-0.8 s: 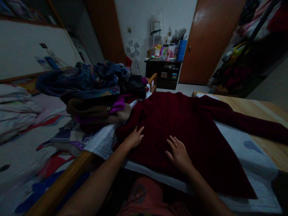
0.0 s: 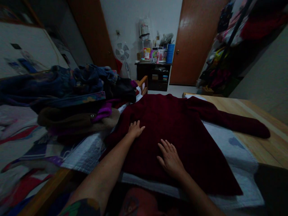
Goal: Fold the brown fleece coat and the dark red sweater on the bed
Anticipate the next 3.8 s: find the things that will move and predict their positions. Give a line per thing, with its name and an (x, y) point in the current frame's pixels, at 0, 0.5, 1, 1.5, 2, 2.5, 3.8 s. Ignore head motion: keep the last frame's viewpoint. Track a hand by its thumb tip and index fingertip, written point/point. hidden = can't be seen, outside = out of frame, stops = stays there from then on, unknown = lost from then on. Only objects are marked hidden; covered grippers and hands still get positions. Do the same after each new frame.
left hand: (145, 126)/(139, 121) (154, 125)/(153, 119) (147, 116)/(146, 116) (165, 119)/(163, 113) (160, 110)/(156, 107) (162, 105)/(160, 102) (157, 114)/(153, 110)
right hand: (159, 157)/(158, 144) (159, 157)/(158, 144) (162, 153)/(158, 144) (168, 124)/(170, 120) stops

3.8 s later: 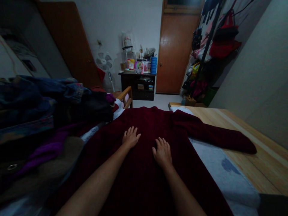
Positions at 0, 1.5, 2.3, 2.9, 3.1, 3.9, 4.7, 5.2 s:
dark red sweater: (148, 149) (148, 149) (148, 149) (148, 149) (148, 149) (146, 155) (150, 157) (146, 159)
left hand: (140, 134)/(136, 128) (149, 188)/(148, 168) outside/(141, 199) outside/(140, 202) (144, 210)/(141, 193) (86, 178)/(99, 156) (96, 167)/(102, 157) (99, 165)/(112, 149)
right hand: (154, 147)/(156, 140) (166, 194)/(167, 175) (161, 211)/(157, 193) outside/(172, 194) (171, 208)/(166, 188) (145, 169)/(143, 168) (127, 162)/(125, 149) (127, 154)/(128, 148)

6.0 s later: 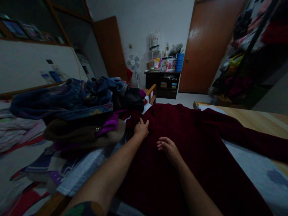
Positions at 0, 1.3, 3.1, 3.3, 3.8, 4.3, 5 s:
right hand: (161, 142)/(160, 140) (163, 141)/(162, 139) (179, 138)/(177, 133) stops

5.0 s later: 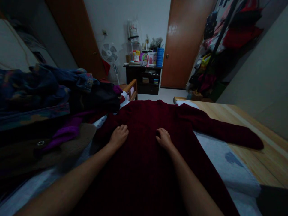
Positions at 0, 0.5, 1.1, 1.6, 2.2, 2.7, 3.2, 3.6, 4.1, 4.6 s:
left hand: (124, 133)/(125, 133) (112, 139)/(113, 136) (117, 133)/(119, 127) (118, 126)/(119, 125) (116, 126)/(114, 122) (123, 128)/(127, 124) (133, 139)/(130, 131) (141, 151)/(143, 142) (143, 179)/(144, 159) (144, 202)/(148, 176)

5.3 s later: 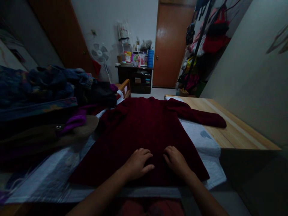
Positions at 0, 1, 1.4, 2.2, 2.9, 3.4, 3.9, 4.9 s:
left hand: (153, 167)/(154, 155) (148, 129)/(147, 129) (147, 129)/(147, 128) (147, 129)/(147, 128) (152, 127)/(153, 121) (142, 119)/(134, 116) (146, 123)/(143, 113) (133, 108)/(136, 105)
right hand: (165, 154)/(163, 154) (187, 119)/(189, 116) (203, 119)/(203, 118) (200, 111)/(199, 110) (174, 106)/(172, 102) (150, 135)/(148, 131) (187, 140)/(186, 136) (179, 158)/(171, 137)

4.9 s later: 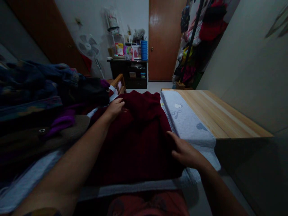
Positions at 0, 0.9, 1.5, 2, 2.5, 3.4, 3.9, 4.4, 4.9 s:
dark red sweater: (136, 131) (130, 132) (130, 132) (130, 133) (131, 131) (131, 129) (130, 128) stops
left hand: (126, 104)/(128, 102) (136, 125)/(138, 118) (149, 129)/(151, 124) (151, 133)/(152, 129) (143, 117)/(148, 115) (149, 109)/(147, 108) (150, 112)/(146, 107) (143, 107)/(144, 107) (151, 92)/(151, 92)
right hand: (175, 152)/(166, 132) (152, 149)/(150, 140) (148, 161)/(147, 146) (155, 121)/(150, 117) (146, 121)/(148, 115) (151, 110)/(149, 107) (151, 100)/(150, 96) (150, 104)/(149, 99) (150, 102)/(148, 100)

